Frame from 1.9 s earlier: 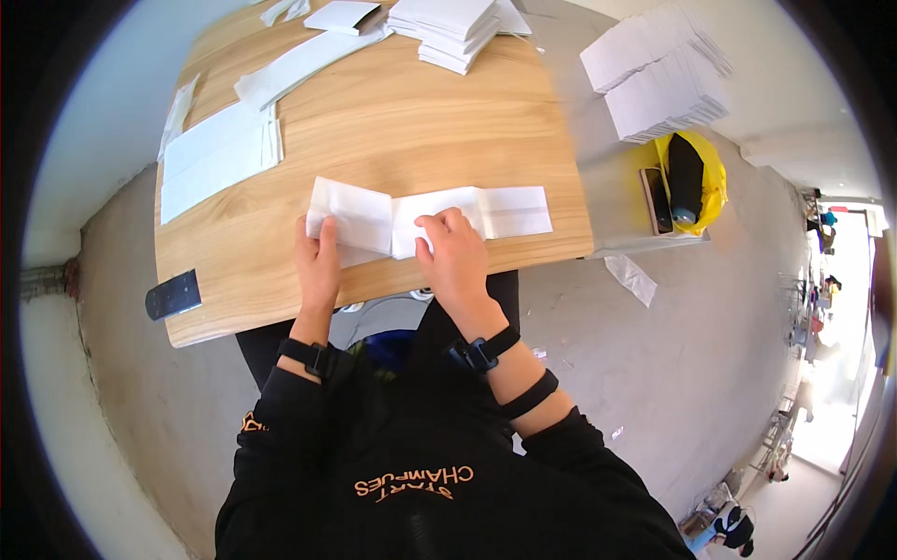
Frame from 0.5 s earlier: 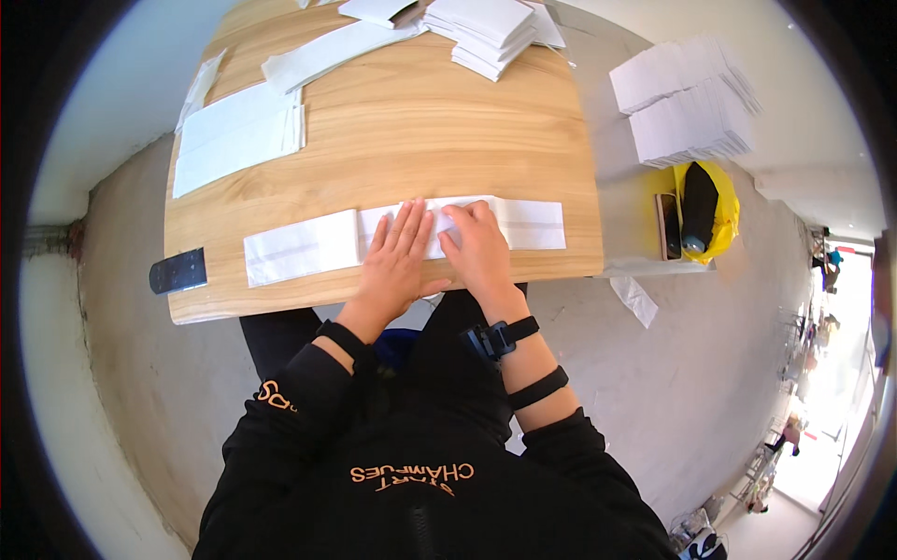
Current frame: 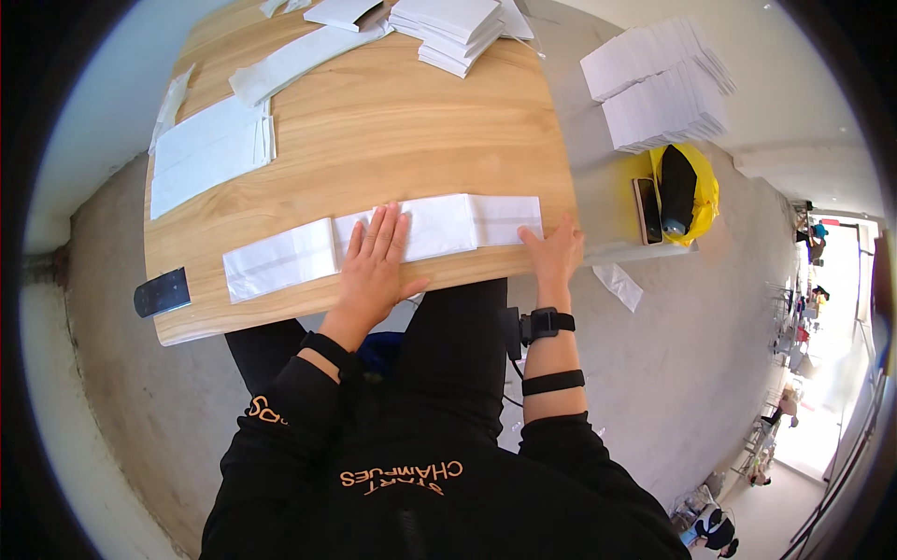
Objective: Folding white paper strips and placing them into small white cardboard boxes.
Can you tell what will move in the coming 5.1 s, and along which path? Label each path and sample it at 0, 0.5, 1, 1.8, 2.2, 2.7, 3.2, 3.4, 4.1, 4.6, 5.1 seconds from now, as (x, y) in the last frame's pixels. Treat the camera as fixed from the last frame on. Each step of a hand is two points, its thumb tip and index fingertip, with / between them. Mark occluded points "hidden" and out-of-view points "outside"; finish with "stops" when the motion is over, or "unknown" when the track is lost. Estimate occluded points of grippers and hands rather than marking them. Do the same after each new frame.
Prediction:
folded white paper strips: (392, 235) (392, 237) (379, 238) (368, 240) (365, 239) (364, 242) (357, 245) (353, 245) (350, 241) (379, 239) (440, 219)
left hand: (425, 281)/(403, 214) (426, 282)/(404, 215) (395, 230)/(392, 204) (400, 245)/(394, 224) (431, 274)/(419, 211) (439, 282)/(415, 218) (438, 288)/(402, 218) (437, 285)/(400, 217) (246, 277)/(234, 277) (387, 270)/(381, 223) (350, 264)/(325, 236)
right hand: (530, 232)/(568, 217) (540, 210)/(540, 211) (415, 233)/(425, 228) (462, 230)/(464, 207) (462, 230)/(464, 206) (411, 212)/(419, 185) (420, 201)/(441, 173) (421, 200)/(442, 171) (433, 191)/(457, 162) (376, 238)/(373, 227) (532, 197)/(534, 179)

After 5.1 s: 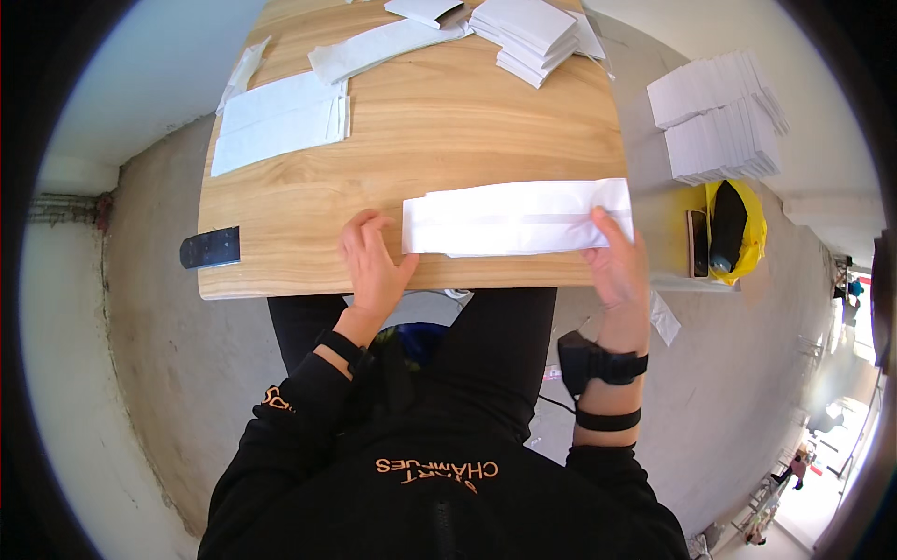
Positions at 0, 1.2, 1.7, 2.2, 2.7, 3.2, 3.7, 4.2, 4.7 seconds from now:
folded white paper strips: (505, 218) (494, 227) (493, 227) (485, 226) (509, 224) (506, 227) (513, 228) stops
left hand: (408, 249)/(389, 218) (417, 249)/(414, 240) (390, 237)/(384, 233) (389, 237)/(378, 235) (493, 256)/(488, 238) (442, 257)/(429, 204) (480, 268)/(461, 209) stops
right hand: (595, 210)/(598, 193) (487, 230)/(489, 213) (471, 239)/(474, 214) (466, 236)/(470, 205) (492, 219)/(511, 204) (515, 221)/(538, 199) (527, 225)/(548, 207) (581, 246)/(612, 242) (588, 233)/(591, 230)

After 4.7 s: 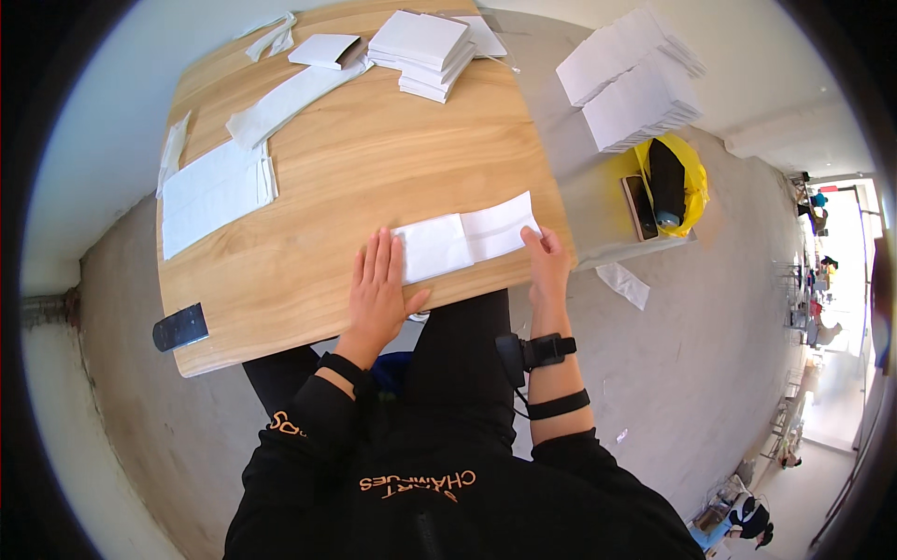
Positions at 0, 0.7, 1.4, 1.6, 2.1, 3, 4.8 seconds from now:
folded white paper strips: (451, 242) (425, 247) stops
left hand: (424, 290)/(395, 239) (387, 255)/(393, 248) (390, 263)/(386, 252) (386, 272)/(370, 246) (441, 291)/(412, 232) unknown
right hand: (522, 230)/(525, 226) (411, 275)/(411, 261) (462, 246)/(459, 223) (460, 245)/(459, 223) (417, 224)/(420, 200) (416, 225)/(427, 195) (572, 433)/(576, 432)

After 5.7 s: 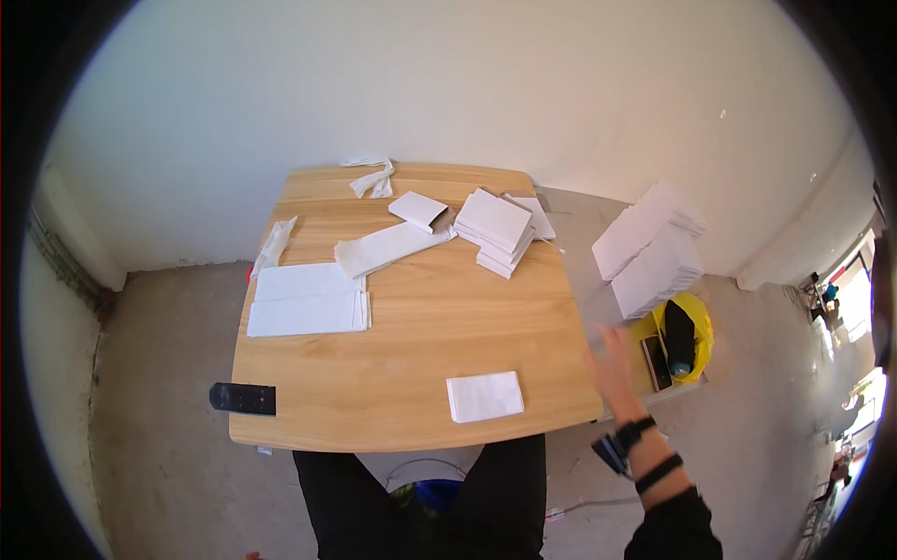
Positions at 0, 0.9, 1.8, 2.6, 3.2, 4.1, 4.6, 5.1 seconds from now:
folded white paper strips: (485, 396) (485, 396) (485, 396) (486, 399) (477, 419) (443, 473) (466, 430) (476, 425)
small white cardboard box: (499, 220) (499, 218) (402, 384) (386, 387) (386, 387) (386, 387) (386, 387) (388, 422)
left hand: (265, 559)/(264, 556) (275, 524)/(263, 507) (400, 428)/(373, 381) (464, 398)/(440, 388) (448, 418)/(444, 412) (421, 472)/(438, 462) (401, 407)/(377, 362) (408, 445)/(395, 392)
right hand: (590, 354)/(601, 327) (511, 248)/(507, 235) (482, 417)/(484, 404) (508, 400)/(524, 381) (497, 419)/(504, 396) (466, 476)/(449, 463) (490, 438)/(481, 426) (499, 434)/(491, 417)

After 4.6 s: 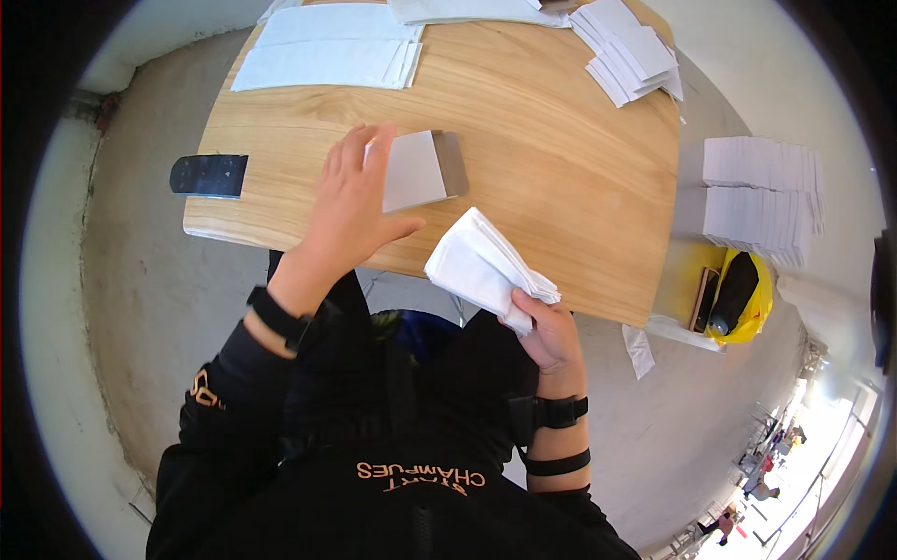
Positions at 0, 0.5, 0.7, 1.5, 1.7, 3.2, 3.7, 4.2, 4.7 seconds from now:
folded white paper strips: (488, 269) (504, 267) (491, 258) (473, 282) (471, 286) (467, 271) (465, 266) (461, 262) (463, 254)
small white cardboard box: (404, 171) (384, 226) (379, 236) (386, 247) (387, 249) (387, 244) (391, 248) (406, 252) (410, 253)
left hand: (410, 209)/(395, 135) (403, 264)/(407, 185) (395, 274)/(404, 198) (399, 284)/(421, 216) (398, 288)/(425, 218) (394, 286)/(447, 235) (387, 272)/(408, 204) (405, 277)/(416, 211) (405, 278)/(415, 212)
right hand: (515, 292)/(507, 269) (528, 292)/(524, 262) (516, 285)/(512, 254) (494, 300)/(486, 280) (493, 304)/(486, 281) (494, 281)/(489, 268) (488, 275)/(481, 260) (471, 258)/(472, 250) (474, 259)/(478, 267)

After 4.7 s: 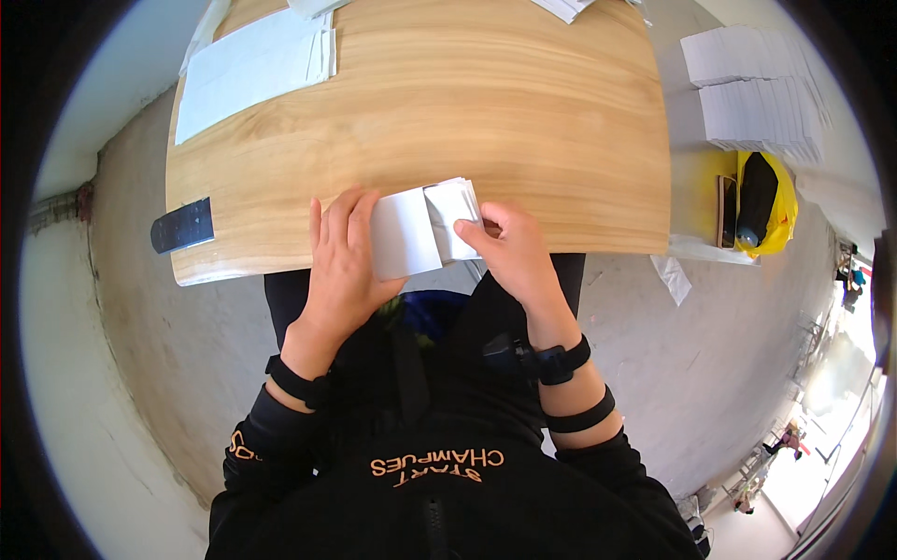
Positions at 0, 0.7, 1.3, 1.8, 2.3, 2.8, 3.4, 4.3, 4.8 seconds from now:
folded white paper strips: (442, 223) (432, 205) (404, 207) (401, 218) (410, 226) hidden hidden hidden hidden
small white cardboard box: (385, 238) (402, 232) (404, 214) (399, 222) (405, 238) (404, 230) (404, 239) (400, 244) (398, 244)
left hand: (393, 263)/(377, 195) (412, 262)/(378, 195) (426, 243)/(340, 176) (344, 211)/(363, 190) (357, 223)/(385, 199) (354, 209)/(375, 198) (389, 248)/(383, 219) (385, 244)/(381, 221) (379, 238)/(378, 227)
right hand: (457, 224)/(467, 231) (445, 222)/(453, 219) (429, 236)/(442, 196) (430, 230)/(417, 186) (456, 225)/(432, 181) (453, 209)/(431, 194) (427, 241)/(427, 207) (422, 237)/(424, 218) (423, 236)/(422, 220)

